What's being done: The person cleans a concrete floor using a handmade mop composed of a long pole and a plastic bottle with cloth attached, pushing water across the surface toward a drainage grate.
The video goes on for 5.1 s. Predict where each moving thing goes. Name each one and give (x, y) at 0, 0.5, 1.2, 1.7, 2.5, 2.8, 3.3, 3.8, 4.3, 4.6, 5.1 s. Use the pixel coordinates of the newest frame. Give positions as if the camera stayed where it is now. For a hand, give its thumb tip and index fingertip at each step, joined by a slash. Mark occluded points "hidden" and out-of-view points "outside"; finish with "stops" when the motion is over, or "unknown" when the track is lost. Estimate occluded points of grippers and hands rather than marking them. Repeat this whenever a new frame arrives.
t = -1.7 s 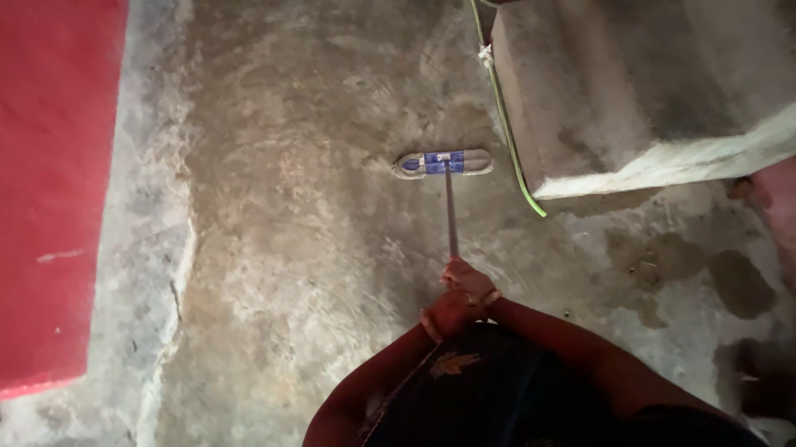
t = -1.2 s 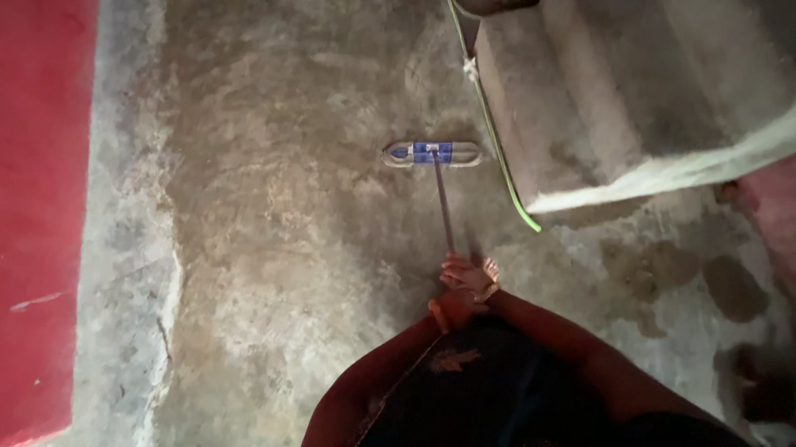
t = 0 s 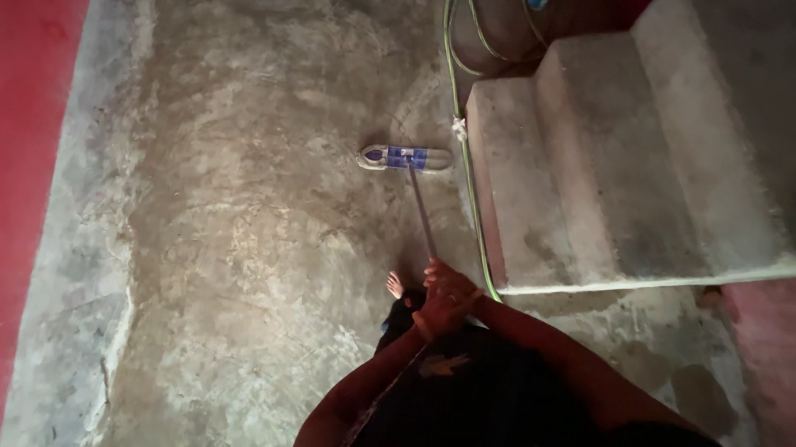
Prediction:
long-handled flat mop with blue head: (409, 161) (406, 104) (403, 111) (416, 164) (412, 126) (405, 95) (387, 56) (380, 19) (377, 15) (378, 28) (368, 79)
left hand: (464, 308)/(477, 294) (457, 254)/(465, 252) (434, 234)/(443, 227) (494, 299)/(501, 289) (461, 218)/(446, 218) (442, 189)/(436, 219) (413, 141)/(402, 155) (432, 122)/(442, 108) (434, 77)/(435, 70) (437, 107)/(440, 93) (448, 142)/(447, 134)
right hand: (440, 285)/(425, 275) (431, 240)/(423, 236) (414, 238)/(403, 229) (481, 282)/(456, 258) (464, 229)/(441, 229) (455, 191)/(431, 182) (410, 172)/(402, 148) (402, 128)/(390, 108) (419, 67)/(397, 44) (412, 75)/(399, 62) (408, 127)/(396, 116)

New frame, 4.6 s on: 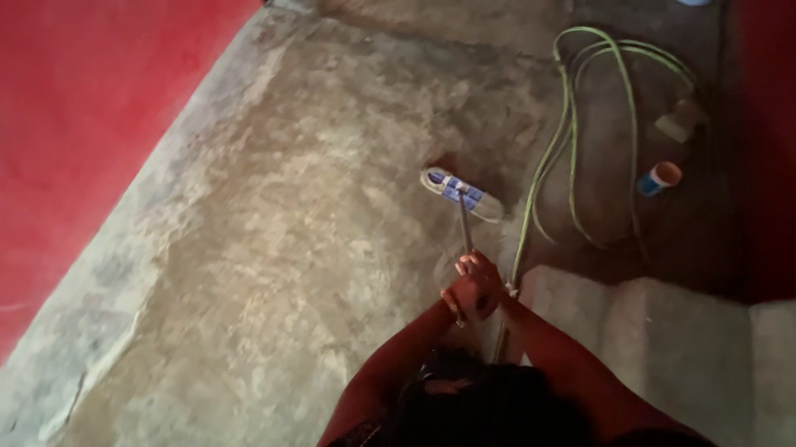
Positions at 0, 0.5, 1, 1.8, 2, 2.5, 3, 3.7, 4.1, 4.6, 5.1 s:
long-handled flat mop with blue head: (461, 196) (416, 261) (351, 315) (335, 328) (316, 331) (284, 340) (286, 345) (307, 328) (298, 292) (291, 257) (277, 235)
left hand: (484, 312)/(496, 296) (469, 381)/(473, 369) (440, 420)/(447, 404) (445, 444)/(443, 431) outside/(427, 438) (381, 407)/(371, 393) (381, 427)/(384, 421) (457, 432)/(449, 408) (456, 384)/(464, 373) (431, 311)/(438, 297) (417, 296)/(412, 276)
right hand: (473, 265)/(467, 243) (436, 331)/(430, 310) (392, 370)/(391, 366) (412, 434)/(399, 422) (401, 440)/(387, 427) (355, 416)/(343, 403) (366, 428)/(352, 428) (413, 440)/(401, 426) (417, 402)/(401, 387) (398, 317)/(380, 301) (388, 299)/(365, 283)

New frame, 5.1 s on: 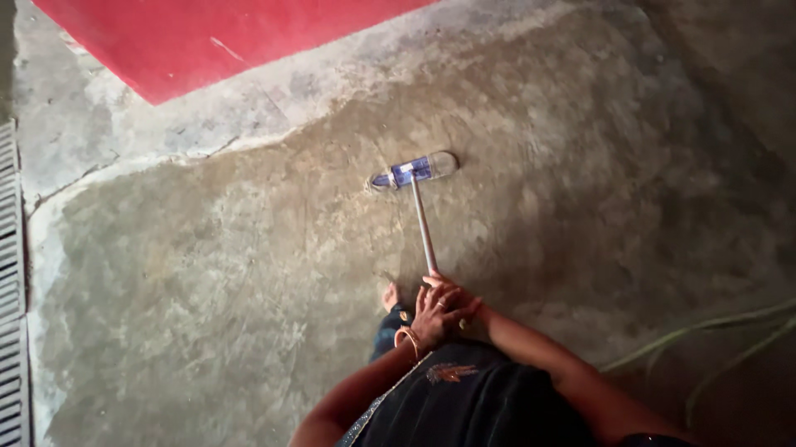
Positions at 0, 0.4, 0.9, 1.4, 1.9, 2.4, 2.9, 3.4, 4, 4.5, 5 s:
long-handled flat mop with blue head: (413, 174) (394, 134) (385, 82) (373, 117) (350, 230) (351, 250) (338, 219) (310, 174) (289, 139) (289, 106) (298, 108)
left hand: (460, 325)/(473, 308) (451, 272)/(465, 259) (417, 165)/(429, 155) (444, 196)/(451, 192) (468, 315)/(467, 306) (460, 349)/(457, 340) (439, 329)/(451, 315) (401, 280)/(413, 271) (376, 232)/(384, 227) (347, 180)/(354, 176) (385, 225)/(390, 215)
right hand: (438, 304)/(434, 273) (422, 247)/(419, 219) (400, 151)/(401, 132) (399, 179)/(401, 170) (423, 307)/(423, 299) (413, 345)/(416, 339) (394, 314)/(400, 311) (362, 274)/(361, 270) (337, 227)/(334, 222) (318, 172)/(316, 168) (363, 211)/(348, 210)

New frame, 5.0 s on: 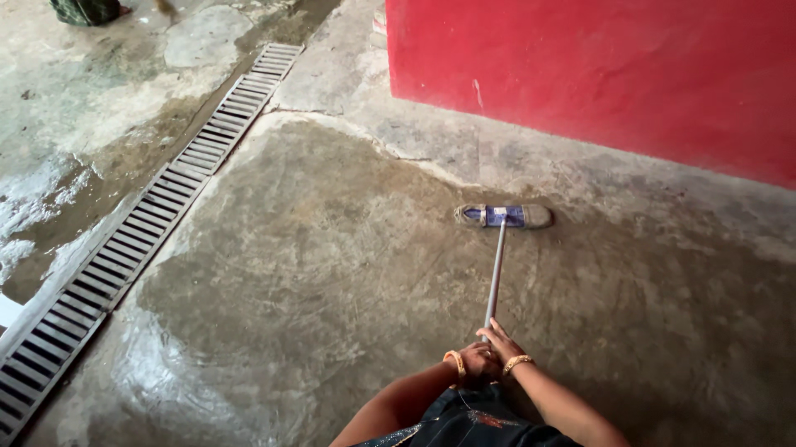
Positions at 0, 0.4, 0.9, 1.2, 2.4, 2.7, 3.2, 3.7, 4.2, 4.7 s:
long-handled flat mop with blue head: (502, 219) (504, 243) (478, 328) (494, 353) (485, 226) (495, 208) (491, 233) (456, 344) (462, 390) (461, 363)
left hand: (496, 380)/(508, 377) (495, 418)/(504, 402) outside outside (495, 352)/(506, 340) (508, 288)/(508, 286) (519, 339)/(518, 337) outside outside outside
right hand: (486, 341)/(473, 328) (480, 346)/(474, 348) (504, 420)/(487, 433) outside (469, 317)/(468, 314) (487, 272)/(486, 271) (487, 316)/(484, 312) outside outside outside/(492, 445)

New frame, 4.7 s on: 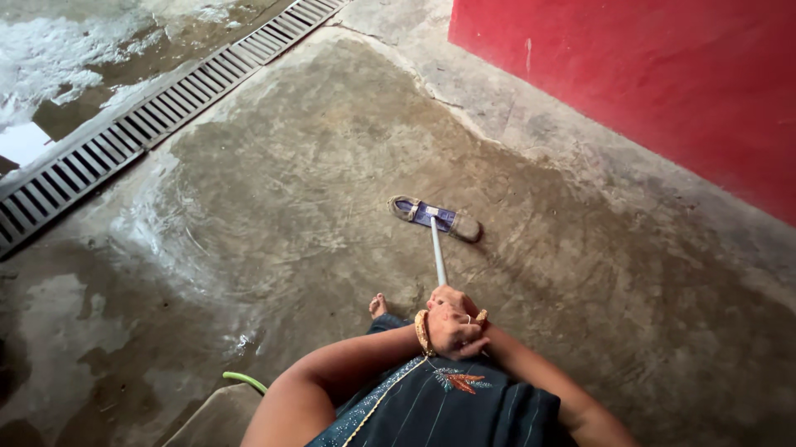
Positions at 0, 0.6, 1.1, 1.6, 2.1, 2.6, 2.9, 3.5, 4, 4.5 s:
long-handled flat mop with blue head: (433, 220) (408, 196) (409, 205) (382, 237) (405, 225) (376, 160) (364, 122) (363, 79) (381, 46) (386, 25)
left hand: (481, 346)/(468, 337) (471, 283)/(476, 273) (433, 307)/(431, 302) (455, 364)/(448, 360) (464, 371)/(473, 358) (426, 303)/(433, 293) (401, 250)/(406, 241) (397, 174)/(403, 167) (432, 145)/(438, 139) (459, 89)/(462, 86)
right hand: (438, 309)/(436, 303) (434, 260)/(434, 255) (402, 290)/(402, 285) (409, 346)/(405, 339) (423, 356)/(424, 349) (395, 294)/(397, 288) (371, 248)/(373, 242) (376, 190)/(385, 188) (406, 144)/(408, 141) (430, 106)/(432, 105)

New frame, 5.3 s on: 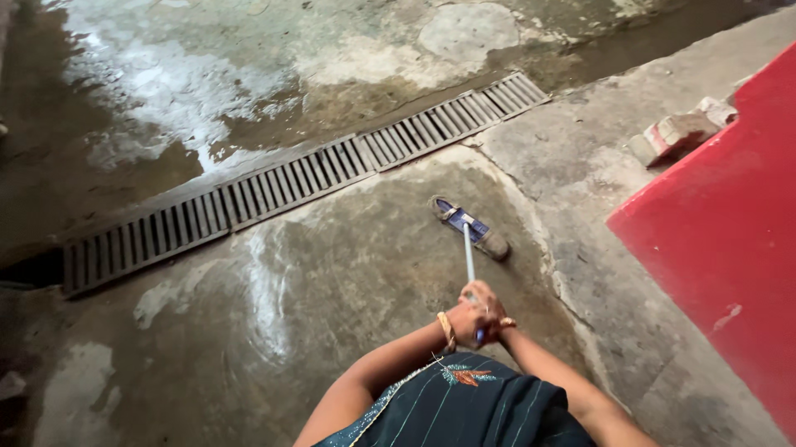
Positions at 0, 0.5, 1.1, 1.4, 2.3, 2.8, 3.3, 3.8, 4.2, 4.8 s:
long-handled flat mop with blue head: (468, 227) (467, 261) (475, 305) (481, 306) (436, 200) (436, 206) (447, 280) (449, 357) (447, 309) (437, 202)
left hand: (493, 339)/(496, 331) (558, 365)/(557, 350) outside outside (480, 255)/(481, 247) (475, 227)/(470, 226) (504, 375)/(494, 367) outside (490, 443)/(494, 433) (488, 291)/(482, 284)
right hand: (460, 304)/(462, 293) (490, 330)/(495, 303) (524, 395)/(509, 387) (519, 410)/(506, 397) (446, 253)/(450, 236) (442, 239)/(446, 222) (451, 371)/(448, 346) outside outside/(466, 431) (441, 292)/(439, 274)

